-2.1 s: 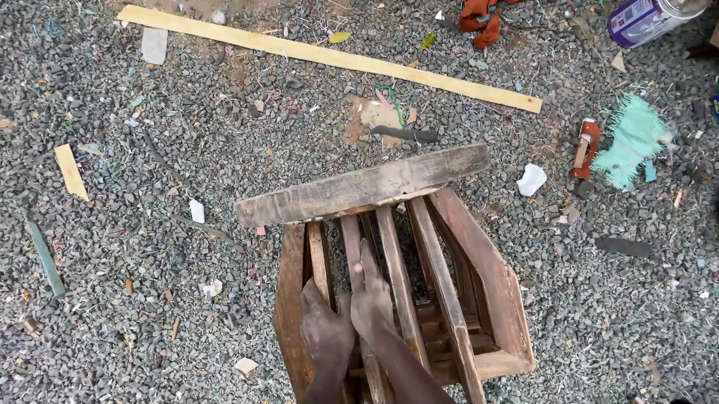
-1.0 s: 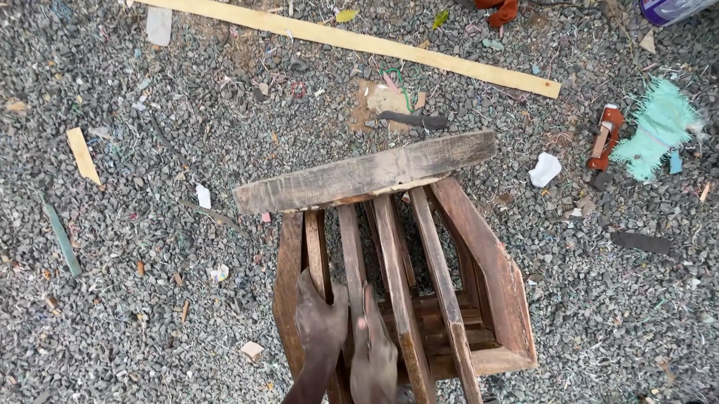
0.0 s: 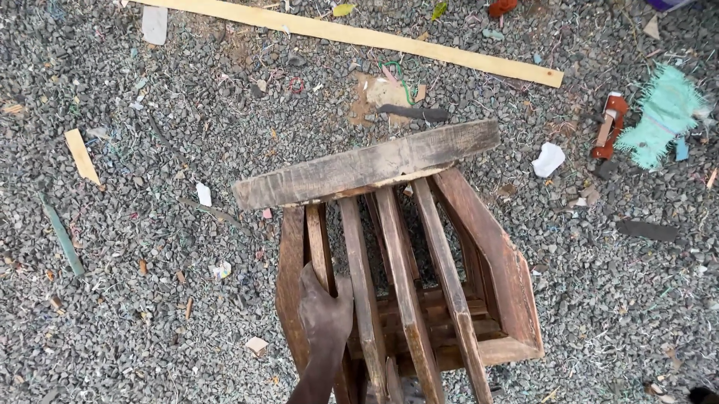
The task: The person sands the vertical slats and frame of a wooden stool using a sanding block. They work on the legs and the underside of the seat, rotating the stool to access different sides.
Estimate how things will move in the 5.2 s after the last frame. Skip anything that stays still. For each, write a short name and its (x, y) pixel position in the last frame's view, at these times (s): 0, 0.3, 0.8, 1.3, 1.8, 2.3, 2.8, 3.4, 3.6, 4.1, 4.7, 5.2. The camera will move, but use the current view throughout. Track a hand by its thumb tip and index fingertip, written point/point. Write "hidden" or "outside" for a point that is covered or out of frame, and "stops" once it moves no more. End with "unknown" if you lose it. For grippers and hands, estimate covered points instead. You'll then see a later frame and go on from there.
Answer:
green-backed sandpaper piece: (389, 376) (371, 311) outside outside outside (389, 357) (388, 363) outside (373, 318) (377, 364) (374, 328) (379, 322)
left hand: (339, 274)/(304, 265) (338, 277)/(300, 267) (338, 280)/(300, 271) (339, 283)/(301, 269) (340, 286)/(306, 272) (340, 287)/(301, 280) (344, 290)/(306, 279) (345, 283)/(299, 275) (340, 288)/(305, 279) (337, 290)/(304, 278) (341, 293)/(312, 280) (341, 297)/(315, 285)
right hand: (376, 319)/(365, 317) (375, 356)/(377, 338) outside/(395, 385) outside outside/(401, 402) (392, 397)/(397, 363) (387, 403)/(395, 353) outside/(401, 383) (370, 350)/(383, 312) (375, 385)/(383, 343) (379, 359)/(384, 311) (392, 352)/(380, 315)

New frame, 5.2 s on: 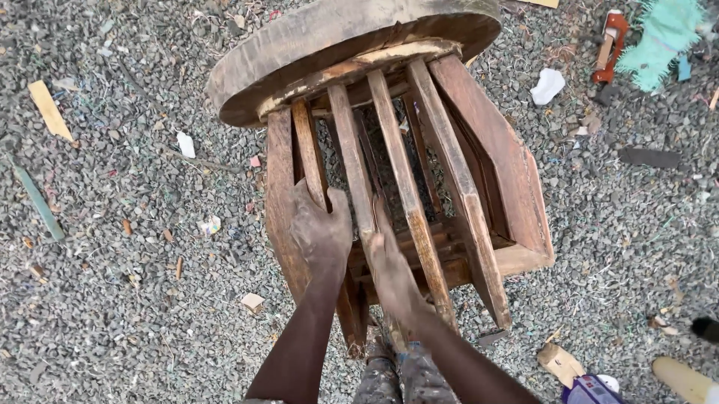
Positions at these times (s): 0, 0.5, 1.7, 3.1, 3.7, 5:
green-backed sandpaper piece: (375, 215) (383, 247) (391, 294) (392, 362) (384, 302) (426, 401)
left hand: (332, 189)/(303, 187) (329, 193)/(294, 187) (336, 191)/(281, 193) (385, 384)/(393, 354) (371, 321)/(406, 279) outside/(440, 397)
right hand: (390, 240)/(376, 213) (397, 277)/(385, 260) (392, 316)/(400, 280) (431, 352)/(413, 346) (413, 326)/(403, 324) (432, 373)/(413, 366)

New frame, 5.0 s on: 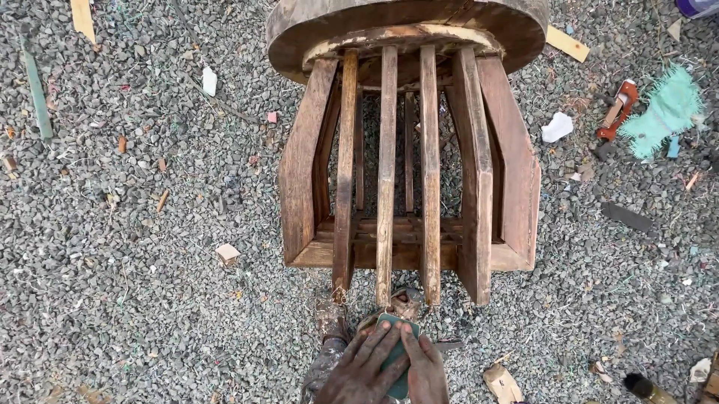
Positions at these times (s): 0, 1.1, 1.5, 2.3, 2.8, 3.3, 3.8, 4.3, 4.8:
green-backed sandpaper piece: (398, 348) (397, 305) (396, 308) (399, 289) (394, 314) (392, 286) (386, 220) (376, 344) (387, 291)
left hand: outside/(414, 345) (383, 280)/(381, 279) (384, 281)/(368, 277) (383, 268)/(371, 258) (381, 285)/(377, 285) (399, 271)/(375, 218) (404, 230)/(378, 186) (365, 314)/(368, 306) (430, 304)/(367, 266)
right hand: (409, 327)/(390, 321) (391, 238)/(394, 202) (388, 239)/(392, 201) (394, 237)/(393, 203) (406, 233)/(400, 201) (413, 234)/(407, 205) (410, 235)/(406, 208) (406, 234)/(398, 203) (414, 234)/(396, 213)

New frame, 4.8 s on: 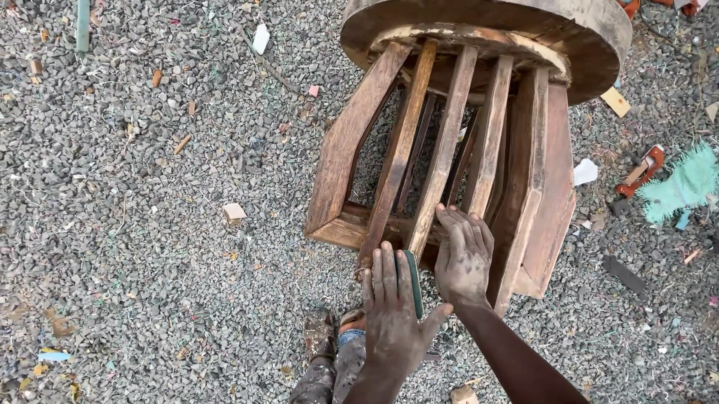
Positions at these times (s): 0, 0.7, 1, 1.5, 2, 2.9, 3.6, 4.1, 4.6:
green-backed sandpaper piece: (410, 283) (407, 277) (439, 171) (451, 152) (460, 129) (392, 306) (420, 269) (411, 257) (406, 256)
left hand: (449, 306)/(397, 254) (422, 298)/(399, 252) (449, 199)/(433, 150) (433, 191)/(453, 136) (457, 155)/(460, 116) (382, 290)/(383, 293) (490, 158)/(461, 118) (490, 151)/(494, 118) (483, 153)/(485, 118)
right hand: (450, 235)/(439, 209) (451, 229)/(441, 211) (456, 226)/(451, 204) (453, 227)/(453, 205) (454, 230)/(481, 194) (395, 349)/(423, 316) (434, 272)/(415, 271) (422, 265)/(404, 278) (417, 265)/(400, 280)

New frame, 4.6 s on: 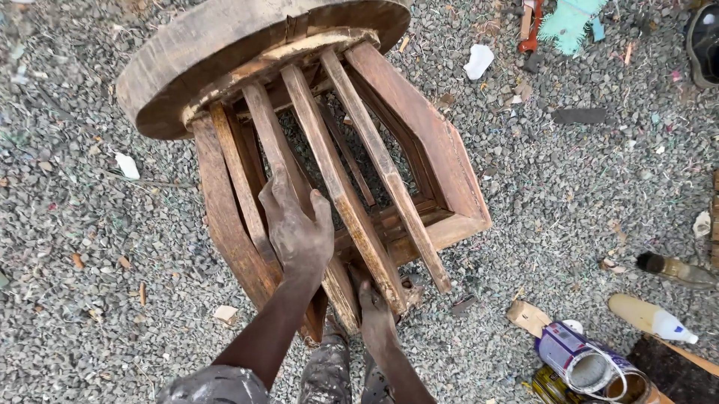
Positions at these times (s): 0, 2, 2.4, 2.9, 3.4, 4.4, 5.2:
green-backed sandpaper piece: (357, 281) (357, 278) (360, 282) (359, 282) (364, 295) (362, 282) (366, 288)
right hand: (365, 289)/(372, 298) (348, 293)/(358, 315) (358, 304)/(365, 292) (342, 325)/(366, 320) (375, 313)/(378, 354) (372, 293)/(367, 311) (378, 310)/(373, 333)

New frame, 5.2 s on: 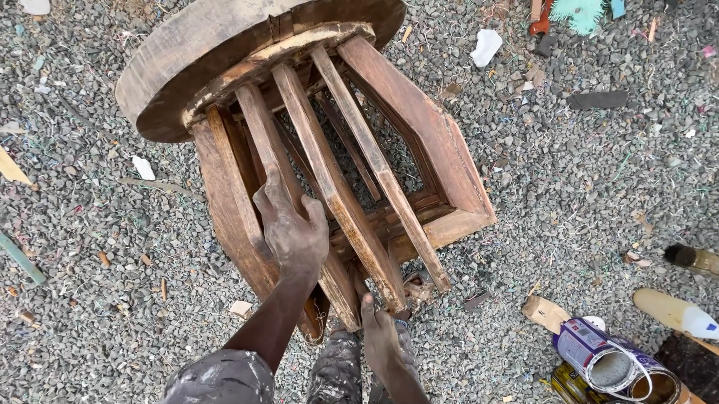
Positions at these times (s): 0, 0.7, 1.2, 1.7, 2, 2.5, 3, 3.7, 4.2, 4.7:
green-backed sandpaper piece: (358, 285) (359, 289) (355, 269) (363, 288) (361, 286) (366, 374) (353, 379) (337, 304) (335, 304) (322, 300)
left hand: (300, 200)/(269, 181) (294, 196)/(272, 176) (297, 197)/(267, 172) (293, 196)/(268, 172) (294, 200)/(264, 177) (297, 321)/(303, 282) (350, 386)/(351, 362) (324, 308)/(351, 306) (325, 319)/(341, 304) (318, 326)/(337, 302)
right hand: (370, 307)/(367, 330) (369, 303)/(363, 322) (358, 275)/(366, 292) (373, 302)/(361, 325) (371, 294)/(370, 323) (369, 343)/(381, 351) (318, 332)/(335, 311) (300, 265)/(321, 273) (295, 267)/(340, 243) (311, 265)/(342, 243)

